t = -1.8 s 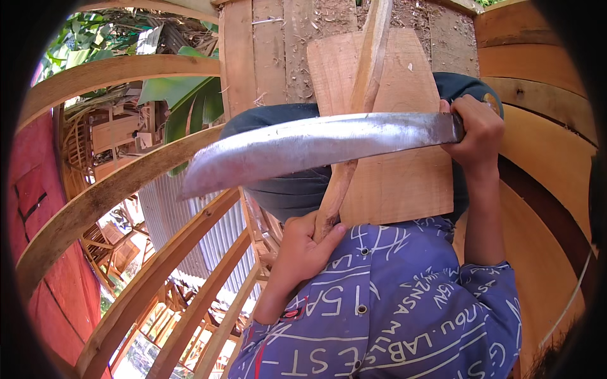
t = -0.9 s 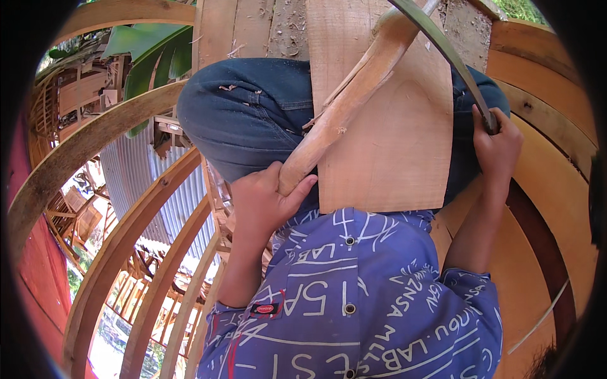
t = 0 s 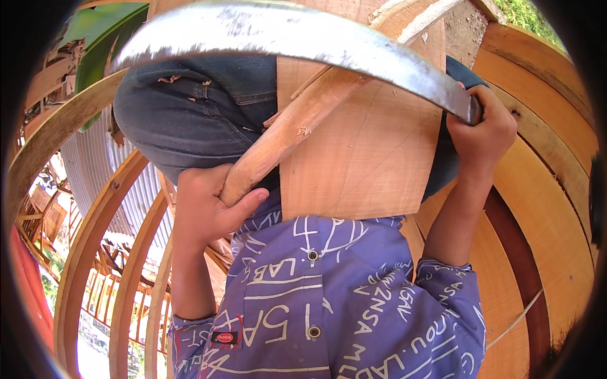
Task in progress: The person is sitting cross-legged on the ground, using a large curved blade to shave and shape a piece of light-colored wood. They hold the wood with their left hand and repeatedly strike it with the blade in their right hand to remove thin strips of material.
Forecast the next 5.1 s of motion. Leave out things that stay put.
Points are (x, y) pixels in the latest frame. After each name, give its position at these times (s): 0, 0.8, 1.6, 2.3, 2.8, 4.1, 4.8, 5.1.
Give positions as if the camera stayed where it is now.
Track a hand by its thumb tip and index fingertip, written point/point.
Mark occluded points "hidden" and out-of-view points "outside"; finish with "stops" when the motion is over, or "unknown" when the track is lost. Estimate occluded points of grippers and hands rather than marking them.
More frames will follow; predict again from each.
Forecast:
large curved machete: (322, 40) (374, 19) (323, 73) (378, 48) (414, 44) (431, 41) (439, 47) (398, 63)
light wooden stick: (327, 92) (304, 84) (322, 120) (354, 121) (352, 118) (346, 114) (337, 115) (329, 112)
left hand: (264, 194)/(243, 183) (252, 190)/(228, 198) (275, 214)/(257, 218) (287, 213)/(272, 209) (288, 209)/(272, 206) (285, 209)/(270, 211) (284, 204)/(266, 212) (281, 200)/(265, 211)
right hand: (454, 89)/(467, 94) (456, 76)/(470, 76) (435, 137)/(440, 116) (473, 130)/(481, 127) (470, 121)/(479, 124) (470, 100)/(480, 111) (472, 110)/(479, 119) (441, 125)/(448, 124)

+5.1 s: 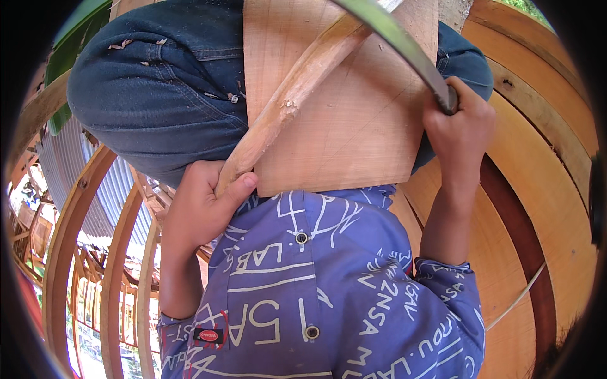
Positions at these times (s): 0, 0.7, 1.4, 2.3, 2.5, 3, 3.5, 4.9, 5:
large curved machete: (384, 24) (379, 19) (458, 4) (314, 13) (320, 14) (354, 12) (363, 16) (372, 19) (393, 19)
light wooden stick: (308, 74) (313, 75) (274, 67) (314, 86) (321, 84) (324, 87) (325, 93) (320, 88) (325, 86)
left hand: (257, 177)/(241, 192) (259, 179)/(242, 192) (216, 147)/(240, 188) (249, 171)/(244, 202) (253, 173)/(247, 202) (256, 175)/(249, 200) (255, 177)/(247, 201) (259, 174)/(250, 195) (259, 172)/(250, 195)
right hand: (435, 89)/(442, 88) (446, 80)/(456, 86) (477, 65)/(482, 73) (441, 84)/(448, 77) (449, 82)/(458, 76) (453, 93)/(464, 88) (455, 101)/(464, 97) (455, 102)/(463, 99) (460, 104)/(467, 104)

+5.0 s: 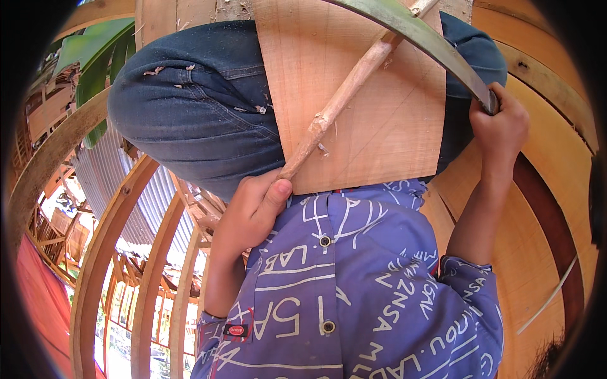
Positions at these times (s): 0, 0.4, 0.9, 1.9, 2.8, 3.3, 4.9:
large curved machete: (398, 19) (309, 41) (360, 0) (446, 10) outside outside outside
light wooden stick: (343, 93) (331, 81) (323, 63) (319, 56) (312, 48) (330, 41) (344, 81)
left hand: (288, 176)/(283, 200) (274, 173)/(274, 202) (263, 167)/(269, 200) (265, 172)/(264, 202) (279, 173)/(262, 172) (311, 157)/(278, 157) (286, 183)/(259, 181)
right hand: (478, 96)/(484, 95) (441, 93)/(443, 78) (461, 85)/(465, 82) (482, 81)/(484, 81) (464, 74)/(474, 81) (468, 64)/(483, 75) (467, 82)/(462, 94)

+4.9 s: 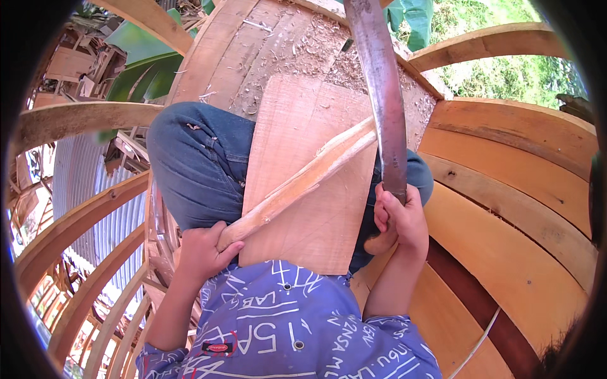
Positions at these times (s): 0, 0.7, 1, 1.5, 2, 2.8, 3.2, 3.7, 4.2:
large curved machete: (387, 104) (400, 104) (404, 106) (350, 127) (328, 150) (326, 162) (324, 164) (324, 171) (326, 174)
light wooden stick: (303, 182) (315, 178) (315, 186) (288, 164) (275, 165) (261, 168) (257, 168) stops
left hand: (244, 244)/(223, 237) (246, 245)/(223, 239) (249, 246)/(226, 237) (238, 232)/(224, 238) (230, 237)/(210, 245) (232, 239)/(210, 244) (230, 242)/(206, 245) (229, 238)/(209, 245) (234, 240)/(207, 245)
right hand: (382, 190)/(380, 199) (368, 178)/(369, 183) (372, 185)/(378, 190) (337, 232)/(347, 224) (324, 251)/(335, 248) (326, 239)/(325, 216) (322, 242)/(320, 221) (325, 241)/(326, 214) (322, 240)/(329, 210)

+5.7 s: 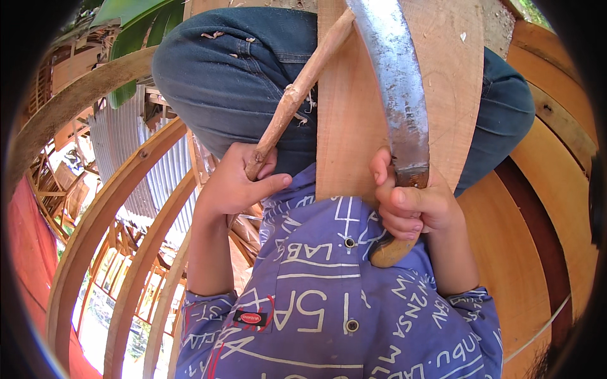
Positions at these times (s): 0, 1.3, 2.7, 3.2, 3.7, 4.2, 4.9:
large curved machete: (398, 71) (336, 99) (347, 74) (407, 9) (352, 57) (360, 38) (406, 14)
light wooden stick: (308, 76) (361, 101) (338, 114) (333, 89) (332, 97) (346, 94) (336, 75)
left hand: (292, 181)/(256, 178) (316, 223)/(292, 220) (314, 227)/(281, 228) (299, 222)/(268, 229) (312, 207)/(278, 213) (316, 205)/(282, 215) (323, 182)/(294, 190)
right hand: (391, 190)/(380, 176) (478, 116)/(491, 127) (483, 125)/(494, 112) (504, 114)/(514, 104) (484, 131)/(495, 114) (491, 128)/(503, 115) (497, 115)/(508, 110)

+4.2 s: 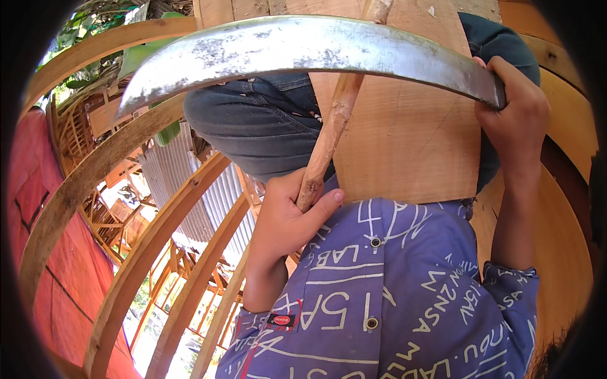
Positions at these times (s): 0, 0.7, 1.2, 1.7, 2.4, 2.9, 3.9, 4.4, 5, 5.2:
large curved machete: (341, 45) (370, 11) outside (487, 9) (456, 8) (328, 84) (325, 61) (327, 73) (327, 18) (369, 8)
light wooden stick: (345, 95) (335, 82) (303, 83) (281, 98) (300, 100) (325, 120) (323, 104) (339, 112) (331, 89) (352, 78)
left hand: (340, 193)/(313, 205) (344, 173)/(322, 184) (321, 178)/(304, 190) (311, 201)/(287, 217) (322, 227)/(298, 232) (340, 221)/(313, 219) (327, 230)/(300, 233) (342, 214)/(317, 216) (334, 212)/(322, 205) (352, 192)/(338, 180)
right hand: (484, 85)/(487, 68) (483, 70)/(492, 61) (504, 47)/(511, 50) (504, 48)/(513, 47) (501, 50)/(509, 40) (452, 81)/(454, 71) (451, 71)/(461, 62) (452, 73)/(458, 66) (463, 52)/(471, 51) (458, 61)/(465, 58)

